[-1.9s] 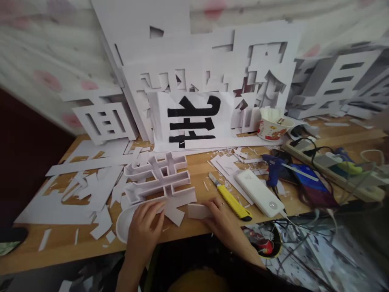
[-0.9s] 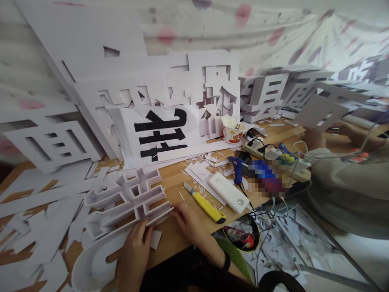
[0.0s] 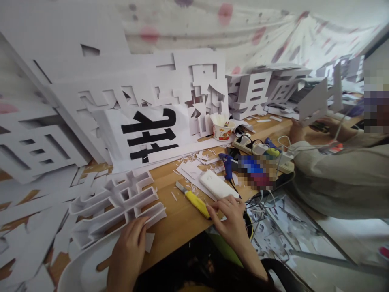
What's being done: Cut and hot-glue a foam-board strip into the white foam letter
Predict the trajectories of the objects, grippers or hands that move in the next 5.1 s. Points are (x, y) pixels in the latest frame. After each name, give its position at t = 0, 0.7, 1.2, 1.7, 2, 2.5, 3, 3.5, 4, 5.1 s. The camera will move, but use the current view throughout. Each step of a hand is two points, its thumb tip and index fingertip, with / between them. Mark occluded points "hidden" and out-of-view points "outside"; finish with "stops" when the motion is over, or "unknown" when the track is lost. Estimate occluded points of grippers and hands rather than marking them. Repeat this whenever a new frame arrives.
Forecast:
small white foam-board strip: (154, 217) (154, 217) (143, 222) (152, 216) (152, 217) (152, 218) (154, 217) (160, 214) (171, 221) (163, 212)
yellow utility knife: (196, 202) (196, 202) (196, 202) (196, 202) (196, 202) (196, 202) (198, 196) (200, 210) (186, 204) (188, 224)
left hand: (144, 226)/(149, 219) (140, 228)/(145, 220) (130, 231)/(134, 223) (146, 221)/(152, 218) (146, 221)/(152, 218) (146, 222)/(153, 219) (147, 222)/(153, 220) (149, 209)/(154, 210) (170, 229)/(173, 204) (177, 246)/(171, 209)
right hand: (210, 206)/(211, 213) (224, 190)/(228, 187) (222, 164)/(228, 167) unknown

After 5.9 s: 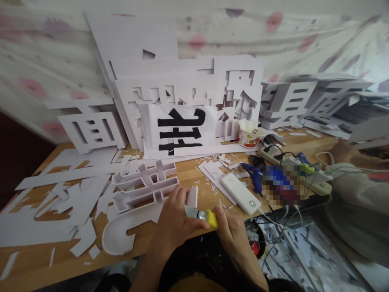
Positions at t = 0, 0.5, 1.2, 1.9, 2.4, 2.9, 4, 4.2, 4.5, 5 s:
small white foam-board strip: (192, 200) (191, 200) (191, 204) (190, 208) (176, 195) (167, 200) (177, 211) (174, 216) (177, 206) (175, 212)
yellow utility knife: (210, 218) (209, 219) (210, 218) (211, 213) (198, 192) (199, 182) (201, 206) (201, 193) (201, 207) (201, 206)
left hand: (210, 225)/(195, 197) (211, 224)/(194, 197) (211, 229)/(194, 196) (210, 223)/(193, 196) (188, 189)/(182, 192) (138, 183)/(182, 189) (196, 209)/(185, 199) (188, 202)/(181, 203) (198, 227)/(186, 199) (192, 207)/(184, 203)
right hand: (217, 208)/(216, 226) (217, 208)/(216, 228) (218, 206)/(213, 224) (221, 203)/(213, 216) (205, 183)/(205, 200) (201, 173)/(203, 193) (205, 196)/(213, 214) (209, 188)/(217, 207) (206, 196)/(217, 215) (205, 195)/(215, 214)

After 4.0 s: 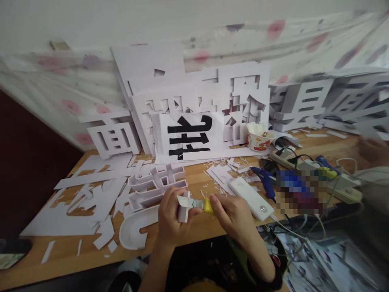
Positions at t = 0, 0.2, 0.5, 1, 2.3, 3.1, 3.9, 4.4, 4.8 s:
small white foam-board strip: (184, 208) (181, 213) (183, 203) (182, 209) (186, 210) (184, 210) (182, 214) (171, 213) (176, 209)
yellow utility knife: (207, 206) (207, 194) (206, 207) (206, 206) (212, 207) (213, 199) (208, 218) (216, 197) (216, 199)
left hand: (200, 206)/(191, 197) (194, 200)/(188, 201) (201, 221)/(192, 198) (197, 205)/(190, 201) (197, 205)/(193, 200) (187, 215)/(189, 196) (189, 214)/(189, 205) (155, 197)/(186, 200) (174, 205)/(175, 197)
right hand: (210, 196)/(219, 214) (214, 189)/(222, 208) (210, 196)/(223, 215) (209, 195)/(220, 215) (211, 203)/(223, 216) (209, 202)/(212, 206) (201, 222)/(213, 226) (210, 198)/(216, 199) (218, 204)/(219, 198)

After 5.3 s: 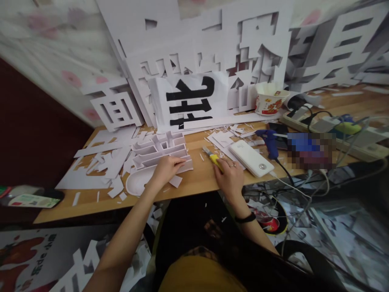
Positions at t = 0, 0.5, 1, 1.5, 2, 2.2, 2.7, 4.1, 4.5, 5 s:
yellow utility knife: (215, 159) (214, 158) (214, 159) (215, 159) (214, 159) (214, 158) (214, 160) (199, 180) stops
right hand: (216, 164)/(216, 160) (216, 164)/(216, 160) (216, 164)/(216, 160) (216, 164)/(216, 161) (216, 164)/(216, 161) (216, 164)/(216, 161) (215, 165)/(216, 159) (200, 189)/(198, 174) stops

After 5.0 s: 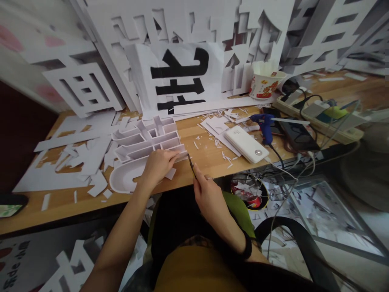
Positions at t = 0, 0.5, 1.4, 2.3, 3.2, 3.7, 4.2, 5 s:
yellow utility knife: (193, 168) (194, 169) (194, 170) (213, 153) stops
blue hot glue gun: (264, 124) (264, 124) (264, 124) (264, 124) (264, 124) (264, 124) (270, 122) (338, 119)
right hand: (196, 181)/(193, 165) (196, 181)/(194, 164) (198, 181)/(195, 166) (285, 137)/(285, 136) (292, 139)/(326, 119) (326, 134)/(323, 129) (260, 123)/(263, 127) (340, 112)/(313, 124)

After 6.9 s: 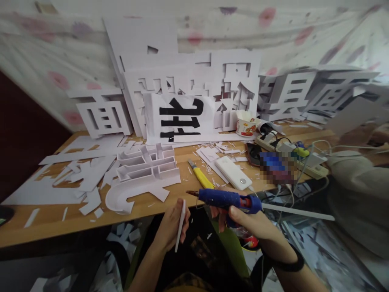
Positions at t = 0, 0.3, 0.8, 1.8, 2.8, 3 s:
small white foam-board strip: (181, 225) (185, 214) (187, 204) (185, 204) (180, 201) (180, 202)
blue hot glue gun: (229, 201) (230, 197) (235, 193) (234, 196) (231, 199) (231, 199)
left hand: (184, 197)/(186, 219) (183, 199)/(186, 206) (181, 200)/(180, 199) (177, 200)/(177, 199) (170, 199)/(170, 199) (171, 199)/(171, 199)
right hand: (228, 212)/(213, 210) (231, 198)/(220, 212) (235, 190)/(227, 211) (232, 193)/(227, 212) (227, 198)/(234, 216) (229, 198)/(228, 217)

